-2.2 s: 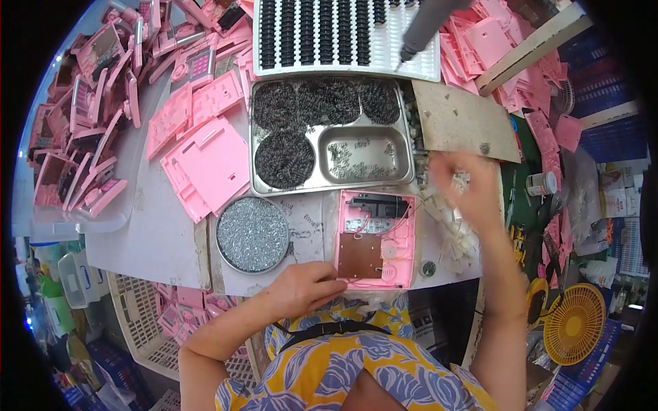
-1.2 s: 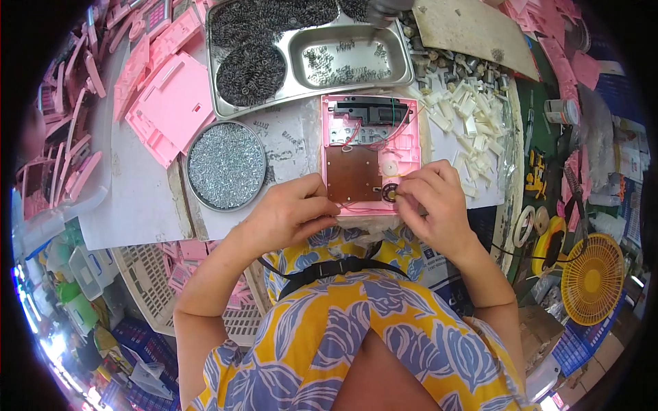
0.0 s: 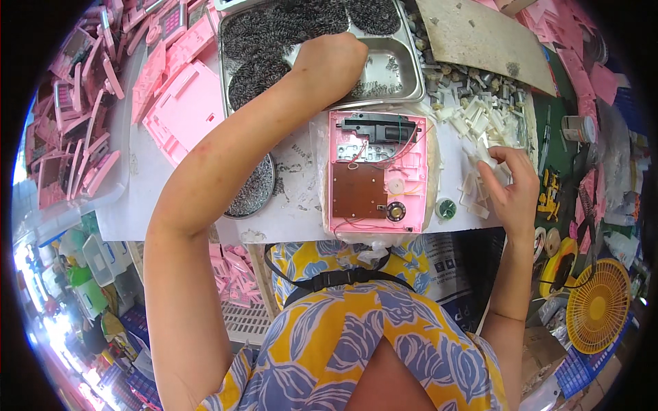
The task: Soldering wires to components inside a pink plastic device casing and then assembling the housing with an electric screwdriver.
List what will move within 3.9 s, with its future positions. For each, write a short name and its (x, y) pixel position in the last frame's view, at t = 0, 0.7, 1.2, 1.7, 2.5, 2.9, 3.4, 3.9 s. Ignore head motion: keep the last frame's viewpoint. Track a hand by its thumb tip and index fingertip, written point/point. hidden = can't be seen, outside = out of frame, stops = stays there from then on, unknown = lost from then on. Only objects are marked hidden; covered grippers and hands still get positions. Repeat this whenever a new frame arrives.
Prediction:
white plastic latch: (485, 156) (444, 130) (448, 191) (465, 188) (410, 188) stops
small silver motor: hidden hidden hidden hidden hidden hidden (465, 100) (479, 156)
tiny metal spring: hidden (396, 109) (415, 189) hidden hidden hidden hidden hidden
left hand: (353, 66)/(347, 59) (377, 117)/(387, 113) (399, 189)/(405, 189) (389, 208)/(392, 200) (378, 214)/(384, 204) (378, 216)/(385, 206) (393, 194)/(393, 182) (465, 167)/(458, 158)
right hand: (483, 165)/(493, 153) (439, 147)/(445, 119) (447, 201)/(449, 170) (465, 200)/(470, 180) (418, 195)/(417, 182) (463, 141)/(462, 129) (452, 110)/(458, 95) (468, 174)/(477, 137)

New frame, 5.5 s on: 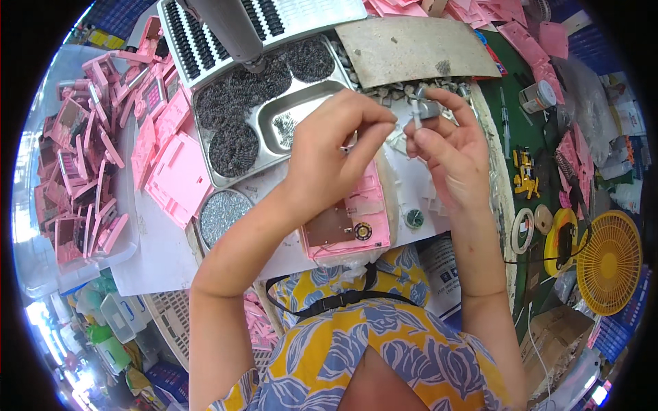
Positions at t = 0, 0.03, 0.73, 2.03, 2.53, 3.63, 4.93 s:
small silver motor: (428, 109) (419, 110) (405, 124) (424, 216) (410, 223) (368, 252) (373, 190)
thin white wires: (352, 175) (352, 175) (352, 175) (352, 175) (352, 175) (352, 175) (321, 191)
thin red and green wires: (345, 165) (345, 165) (345, 165) (345, 165) (345, 165) (345, 165) (302, 187)
left hand: (386, 124)/(385, 116) (382, 136)/(382, 128) (372, 146)/(368, 156) (321, 241)/(323, 229) (358, 248)/(357, 221) (349, 257)/(346, 248) (320, 195)/(318, 190)
right hand: (418, 136)/(424, 94) (411, 136)/(416, 93) (388, 149)/(403, 104) (430, 227)/(421, 203) (406, 241)/(401, 206) (368, 261)/(368, 242) (385, 199)/(383, 182)

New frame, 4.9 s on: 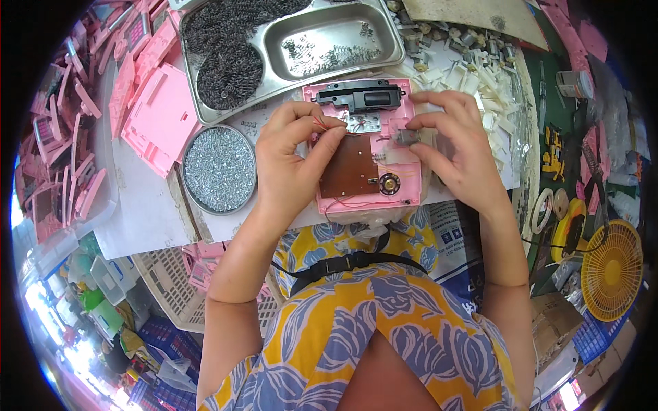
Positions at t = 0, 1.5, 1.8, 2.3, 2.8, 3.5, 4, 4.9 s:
black-handled soldering iron: (594, 167) (594, 167) (594, 167) (594, 167) (593, 188) (567, 197) (479, 179) (498, 175)
thin white wires: (344, 129) (405, 136) (402, 146) (407, 146) (396, 143) hidden hidden hidden
thin red and green wires: (321, 123) (380, 132) (313, 139) hidden hidden hidden (299, 125) (299, 125)
left hand: (341, 135)/(338, 129) (367, 147)/(371, 129) (318, 141)/(308, 119) (386, 147)/(387, 142) (368, 145)/(367, 141) (387, 137)/(385, 129) (390, 137)/(390, 127) (390, 134)/(390, 126)
right hand: (418, 149)/(418, 129) (397, 137)/(396, 129) (395, 156)/(394, 144) (418, 158)/(418, 149) (578, 176)/(581, 169) (575, 218)/(569, 196) (467, 185)/(478, 170) (499, 186)/(506, 168)

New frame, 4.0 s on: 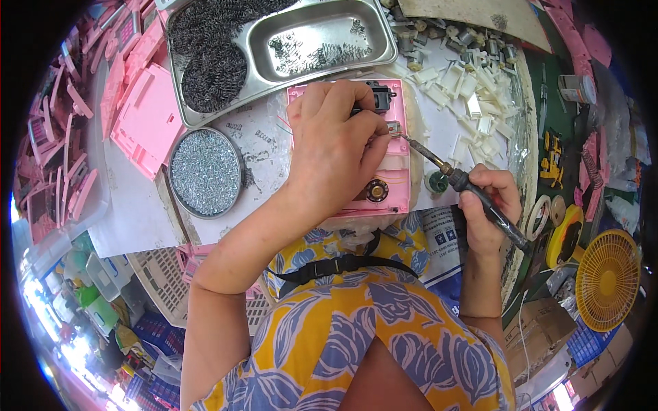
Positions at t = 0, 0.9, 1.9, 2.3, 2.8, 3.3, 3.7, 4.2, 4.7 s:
black-handled soldering iron: (473, 191) (494, 186) (467, 184) (485, 183) (513, 185) (447, 113) (383, 79) (476, 131) (426, 172)
thin red and green wires: (283, 125) (283, 125) (283, 125) (283, 125) (312, 133) (361, 115) (356, 116) (352, 116) (350, 116)
left hand: (380, 140)/(381, 130) (381, 137)/(380, 129) (387, 132)/(381, 128) (388, 131)/(380, 127) (318, 156)/(309, 125) (360, 124)/(355, 125) (355, 125)/(355, 123) (355, 127)/(346, 124) (345, 125)/(335, 123)
right hand: (460, 193)/(473, 177) (495, 196)/(503, 176) (456, 189)/(467, 170) (482, 189)/(493, 170) (509, 192)/(522, 173) (429, 145)/(456, 93) (377, 116)/(391, 57) (460, 147)/(489, 115) (428, 177)/(443, 157)

